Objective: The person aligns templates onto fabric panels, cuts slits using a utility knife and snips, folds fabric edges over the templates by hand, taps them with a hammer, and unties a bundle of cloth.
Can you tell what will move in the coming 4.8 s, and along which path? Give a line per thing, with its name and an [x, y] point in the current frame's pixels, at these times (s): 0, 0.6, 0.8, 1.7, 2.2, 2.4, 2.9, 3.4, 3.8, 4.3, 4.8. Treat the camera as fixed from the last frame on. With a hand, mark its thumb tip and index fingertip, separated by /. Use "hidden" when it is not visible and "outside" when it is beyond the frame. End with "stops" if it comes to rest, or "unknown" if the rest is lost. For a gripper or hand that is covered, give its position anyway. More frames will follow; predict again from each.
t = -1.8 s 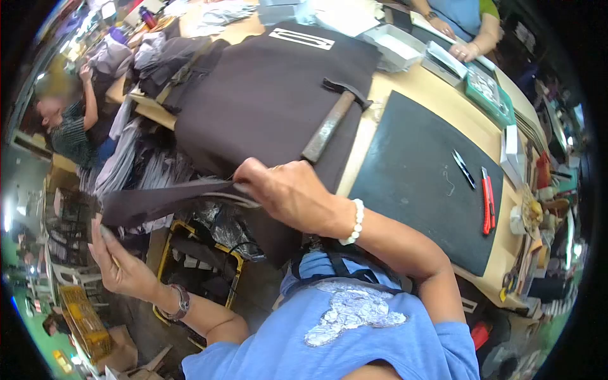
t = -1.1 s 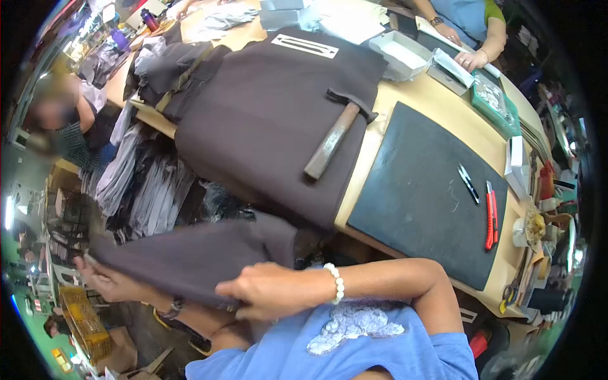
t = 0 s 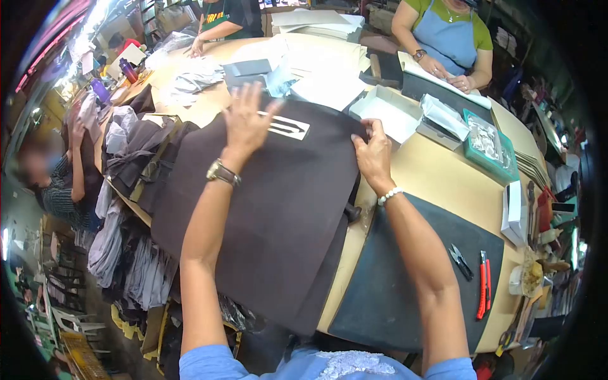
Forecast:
dark brown fabric panel with cream template: hidden hidden hidden [456, 378] outside outside [480, 303] [419, 343] [411, 319] [314, 305] [301, 327]
wooden-handled hammer: [351, 213] [341, 224] [364, 248] [359, 294] stops
left hand: [277, 105]/[256, 84] [312, 142]/[289, 121] [312, 142]/[288, 120] [308, 125]/[297, 95] [398, 252]/[425, 225] [369, 264]/[392, 229] [422, 320]/[430, 304] [404, 328]/[408, 315] outside/[392, 320] [158, 353]/[159, 338] [224, 174]/[225, 150]
right hand: [356, 134]/[366, 122] [367, 217]/[363, 174] [404, 218]/[401, 166] [468, 354]/[474, 358] [466, 362]/[473, 362] outside [465, 353]/[472, 312] [460, 307]/[465, 305] [411, 363]/[409, 361] outside/[278, 378] [368, 373]/[371, 350]

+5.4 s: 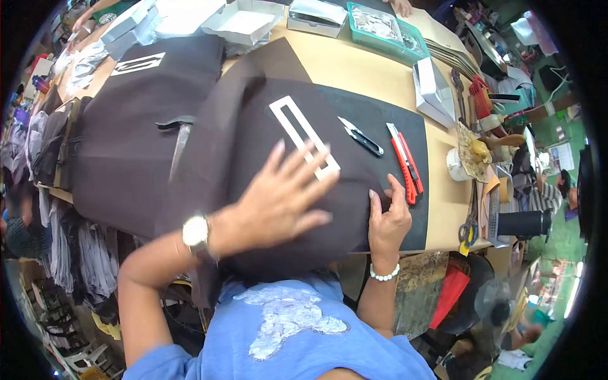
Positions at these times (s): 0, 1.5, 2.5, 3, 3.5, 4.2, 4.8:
dark brown fabric panel with cream template: [266, 171] [281, 189] [271, 187] [277, 188] stops
red utility knife: [406, 165] [409, 166] [410, 165] [323, 145] [315, 144] [306, 124] [326, 155]
left hand: [321, 220]/[335, 171] [365, 247]/[373, 218] [327, 205]/[324, 168] [299, 154]/[283, 106] [299, 153]/[277, 104] [304, 149]/[276, 103] [305, 149]/[278, 104]
right hand: [374, 194]/[390, 176] [414, 181]/[424, 170] [412, 176]/[426, 171] [334, 164]/[329, 129] [329, 160]/[320, 130] [319, 122]/[313, 115] [348, 160]/[326, 145]

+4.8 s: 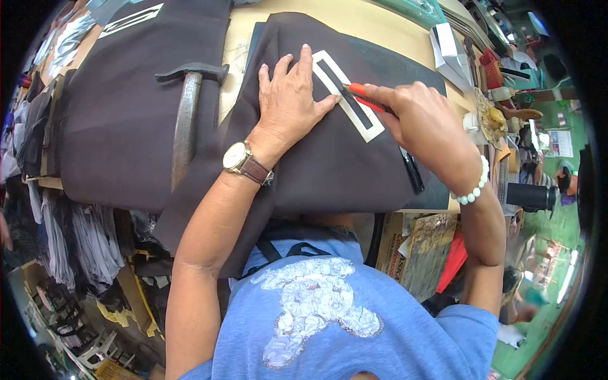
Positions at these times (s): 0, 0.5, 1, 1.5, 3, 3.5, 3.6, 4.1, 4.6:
dark brown fabric panel with cream template: [290, 147] [290, 147] [290, 147] [290, 147] [290, 147] [294, 137] [300, 136] [307, 137] [303, 163]
red utility knife: [372, 100] [409, 141] [480, 165] [477, 173] [514, 204] [526, 202] [526, 202] hidden hidden
black thread snips: [411, 172] [411, 172] [411, 172] [411, 172] [411, 172] [411, 172] [411, 172] [423, 141] [373, 151]
left hand: [335, 97]/[305, 47] [335, 97]/[308, 47] [331, 98]/[316, 49] [330, 98]/[319, 48] [256, 77]/[213, 58] [247, 53]/[245, 52] [261, 55]/[256, 60] [267, 64]/[258, 70] [319, 99]/[316, 108]
right hand: [392, 109]/[367, 91] [410, 157]/[403, 122] [483, 169]/[472, 155] [477, 177]/[470, 162] [520, 204]/[522, 199] [500, 182]/[509, 172] [465, 175]/[471, 164] [425, 145]/[426, 144] [379, 136]/[360, 129]

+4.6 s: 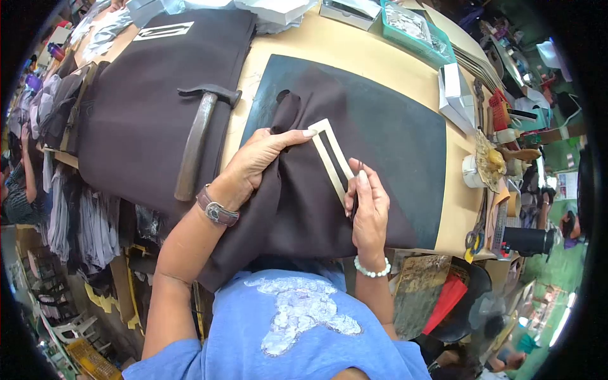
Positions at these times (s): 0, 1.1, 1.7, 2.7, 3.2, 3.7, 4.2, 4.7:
dark brown fabric panel with cream template: [299, 190] [332, 179] [340, 176] [334, 187] [338, 182] [346, 192] [340, 194] [258, 188]
black thread snips: [357, 185] [366, 199] [362, 201] [362, 217] [391, 227] [372, 236] [416, 177] [350, 228]
left hand: [309, 133]/[309, 141] [343, 168]/[349, 158] [347, 172]/[351, 166] [352, 185]/[354, 188] [352, 180]/[355, 181] [361, 200]/[366, 194] [357, 193]/[367, 188] [307, 202]/[360, 159]
right hand: [363, 171]/[348, 163] [372, 186]/[374, 186] [366, 190]/[373, 190] [370, 207]/[374, 211] [383, 220]/[395, 206] [374, 214]/[370, 198] [392, 180]/[392, 166] [354, 222]/[348, 209]

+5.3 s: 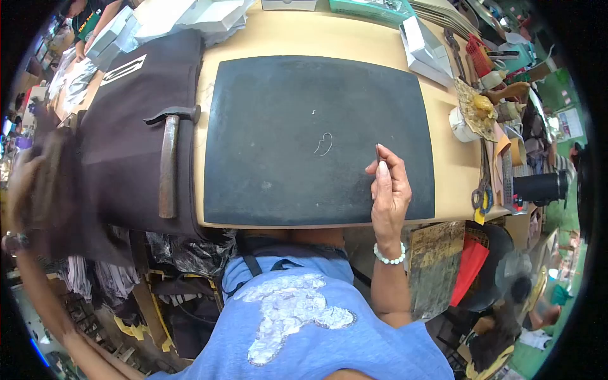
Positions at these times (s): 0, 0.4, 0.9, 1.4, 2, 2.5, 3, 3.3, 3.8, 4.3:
dark brown fabric panel with cream template: [71, 195] [206, 161] [202, 163] [192, 167] [205, 164] [205, 167] [207, 164] [208, 166] [204, 171] [198, 170]
black thread snips: [379, 161] [334, 200] [319, 194] [318, 186] [313, 203] [313, 192] [315, 187] [339, 197] [337, 191] [379, 145]
left hand: [44, 155]/[46, 152] [295, 158]/[303, 148] [282, 147]/[288, 143] [285, 158]/[292, 154] [287, 155]/[294, 155] [286, 162]/[292, 171] [288, 164]/[290, 161] [291, 159]/[293, 150] [303, 172]/[310, 167] [297, 160]/[304, 151]
right hand: [384, 165]/[378, 149] [340, 186]/[327, 162] [323, 182]/[320, 174] [319, 176]/[325, 169] [320, 190]/[319, 187] [321, 180]/[323, 178] [317, 178]/[326, 177] [337, 189]/[336, 172] [330, 173]/[321, 162] [365, 139]/[377, 129]

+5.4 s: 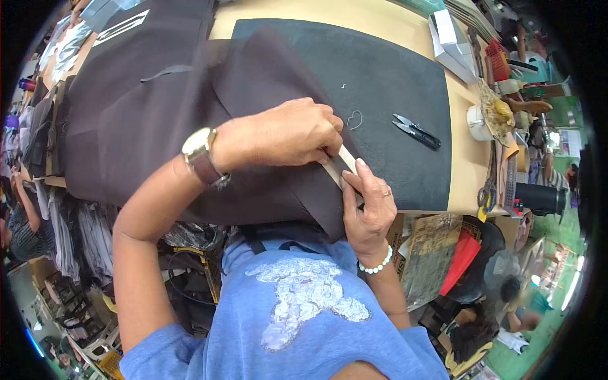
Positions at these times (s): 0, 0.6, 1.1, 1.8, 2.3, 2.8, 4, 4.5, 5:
dark brown fabric panel with cream template: [219, 133] [220, 138] [200, 137] [200, 137] [201, 135] [237, 87] [264, 104] [272, 108] [264, 109]
left hand: [321, 161]/[331, 152] [302, 148]/[308, 142] [297, 143]/[289, 124] [283, 143]/[281, 123] [308, 190]/[315, 165] [298, 218]/[315, 200] [296, 157]/[292, 157] [274, 176]/[275, 168] [266, 180]/[264, 170]
right hand: [346, 181]/[358, 159] [358, 191]/[370, 172] [316, 138]/[334, 97] [302, 133]/[317, 88] [289, 99]/[305, 56] [397, 31]/[415, 22] [325, 167]/[323, 138] [328, 174]/[323, 157] [291, 163]/[297, 112]

